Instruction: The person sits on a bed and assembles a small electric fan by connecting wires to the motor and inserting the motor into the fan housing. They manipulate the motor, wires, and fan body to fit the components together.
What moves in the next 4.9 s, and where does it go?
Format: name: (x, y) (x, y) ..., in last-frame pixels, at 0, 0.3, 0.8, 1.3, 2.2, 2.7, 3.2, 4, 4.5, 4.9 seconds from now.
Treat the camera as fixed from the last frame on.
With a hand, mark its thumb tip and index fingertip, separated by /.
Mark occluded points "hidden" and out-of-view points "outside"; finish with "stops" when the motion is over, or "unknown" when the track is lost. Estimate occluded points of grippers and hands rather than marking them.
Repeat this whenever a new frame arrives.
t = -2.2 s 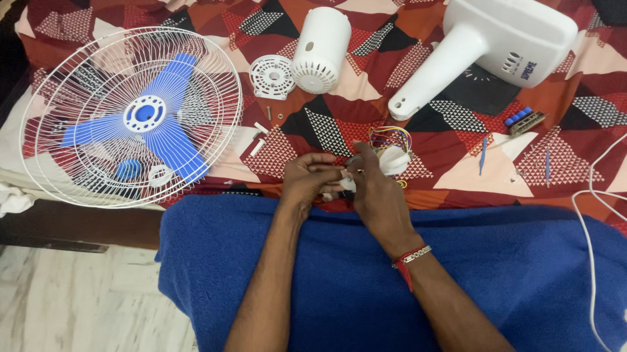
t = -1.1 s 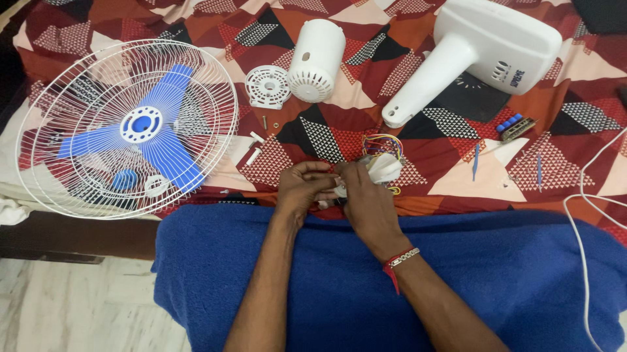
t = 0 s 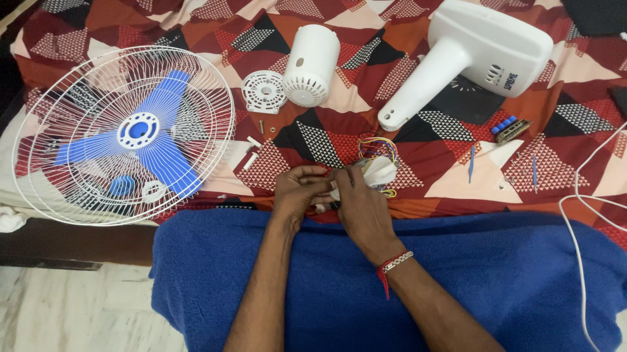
left hand: (331, 182)/(325, 171) (330, 182)/(325, 171) (331, 183)/(324, 171) (329, 182)/(322, 171) (327, 182)/(321, 172) (328, 181)/(322, 170) (329, 181)/(322, 172) (338, 188)/(338, 177) stops
right hand: (344, 196)/(337, 176) (348, 197)/(337, 177) (382, 170)/(390, 162) (472, 160)/(486, 157) (458, 136)/(458, 124) (373, 163)/(367, 147) (352, 187)/(344, 174) (347, 180)/(347, 165) (348, 174)/(353, 159) (351, 172)/(356, 158)

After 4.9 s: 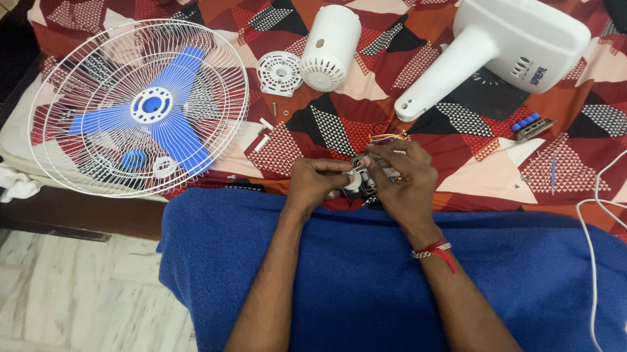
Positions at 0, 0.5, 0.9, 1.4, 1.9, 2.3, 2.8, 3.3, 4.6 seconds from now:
right hand: (365, 161)/(371, 147) (362, 161)/(367, 146) (376, 171)/(370, 154) (376, 179)/(374, 173) (378, 175)/(380, 172) (371, 183)/(377, 176) (377, 175)/(387, 170) (377, 175)/(384, 168) (371, 171)/(372, 167)

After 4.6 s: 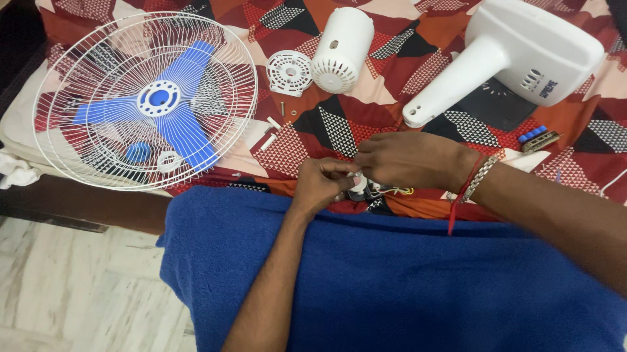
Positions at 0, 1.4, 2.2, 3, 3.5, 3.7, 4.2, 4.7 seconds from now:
fan motor with coloured wires: (373, 184) (369, 184) (367, 183) (364, 190) stops
right hand: (380, 173)/(381, 169) (371, 174)/(371, 167) (366, 179)/(362, 171) (364, 174)/(356, 168) (363, 184)/(368, 181) (351, 180)/(363, 173) (358, 177)/(361, 169) (367, 186)/(362, 181)

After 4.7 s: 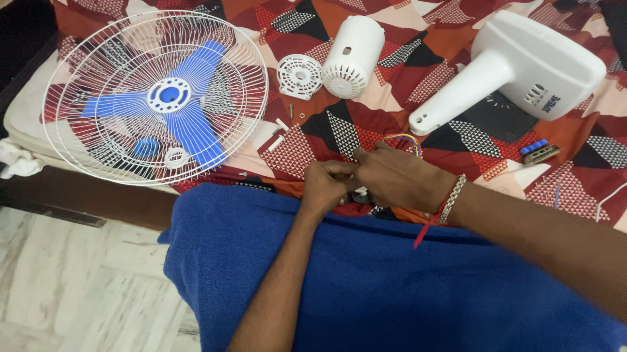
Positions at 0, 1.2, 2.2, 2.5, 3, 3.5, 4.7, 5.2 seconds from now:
fan motor with coloured wires: (364, 194) (365, 193) (379, 178) (378, 180) (379, 182) (374, 187) stops
left hand: (360, 179)/(358, 171) (359, 185)/(357, 176) (357, 173)/(354, 168) (358, 175)/(357, 168) (366, 187)/(364, 162) (364, 185)/(356, 147) (364, 180)/(352, 147) (363, 182)/(350, 147)
right hand: (374, 191)/(368, 186) (341, 174)/(364, 157) (392, 135)/(393, 117) (370, 167)/(380, 155) (374, 167)/(384, 160) (374, 166)/(385, 169) (386, 178)/(388, 172) (378, 181)/(378, 171)

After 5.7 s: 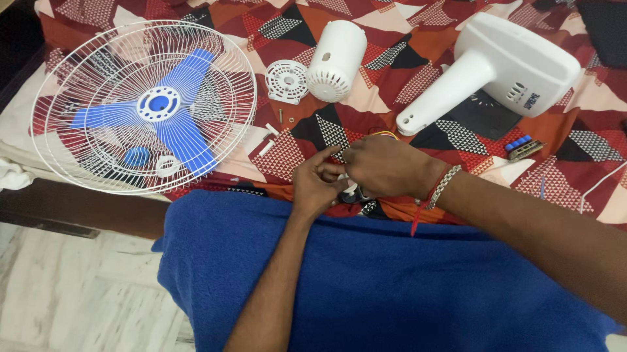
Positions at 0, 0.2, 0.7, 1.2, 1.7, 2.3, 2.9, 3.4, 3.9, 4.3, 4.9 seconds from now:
right hand: (363, 183)/(363, 169) (358, 180)/(367, 170) (363, 165)/(361, 162) (369, 169)/(374, 160) (367, 164)/(368, 158) (362, 166)/(367, 158) (358, 169)/(343, 162) (364, 168)/(370, 162) (360, 191)/(373, 183) (353, 192)/(363, 181) (356, 167)/(359, 165)

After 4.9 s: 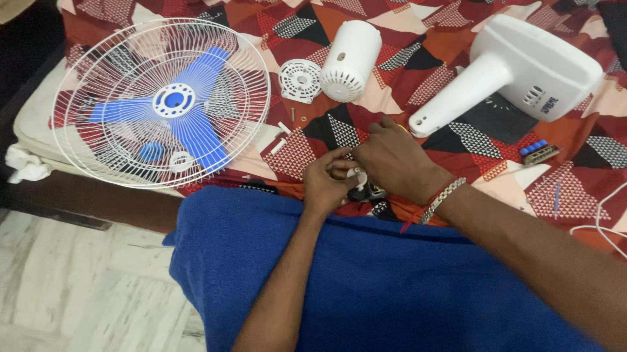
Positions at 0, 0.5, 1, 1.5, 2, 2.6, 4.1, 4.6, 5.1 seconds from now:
small blue screwdriver: hidden hidden hidden hidden hidden hidden (488, 167) (507, 174) hidden
left hand: (362, 178)/(350, 150) (358, 178)/(348, 150) (358, 179)/(348, 150) (359, 180)/(351, 151) (357, 183)/(345, 150) (360, 178)/(349, 148) (354, 173)/(343, 174) (351, 176)/(341, 157) (352, 176)/(346, 156)
right hand: (368, 168)/(371, 165) (376, 179)/(376, 173) (373, 171)/(371, 167) (366, 171)/(356, 161) (365, 172)/(335, 163) (366, 173)/(349, 160) (487, 167)/(488, 170) (508, 180)/(512, 176) (441, 168)/(457, 152)

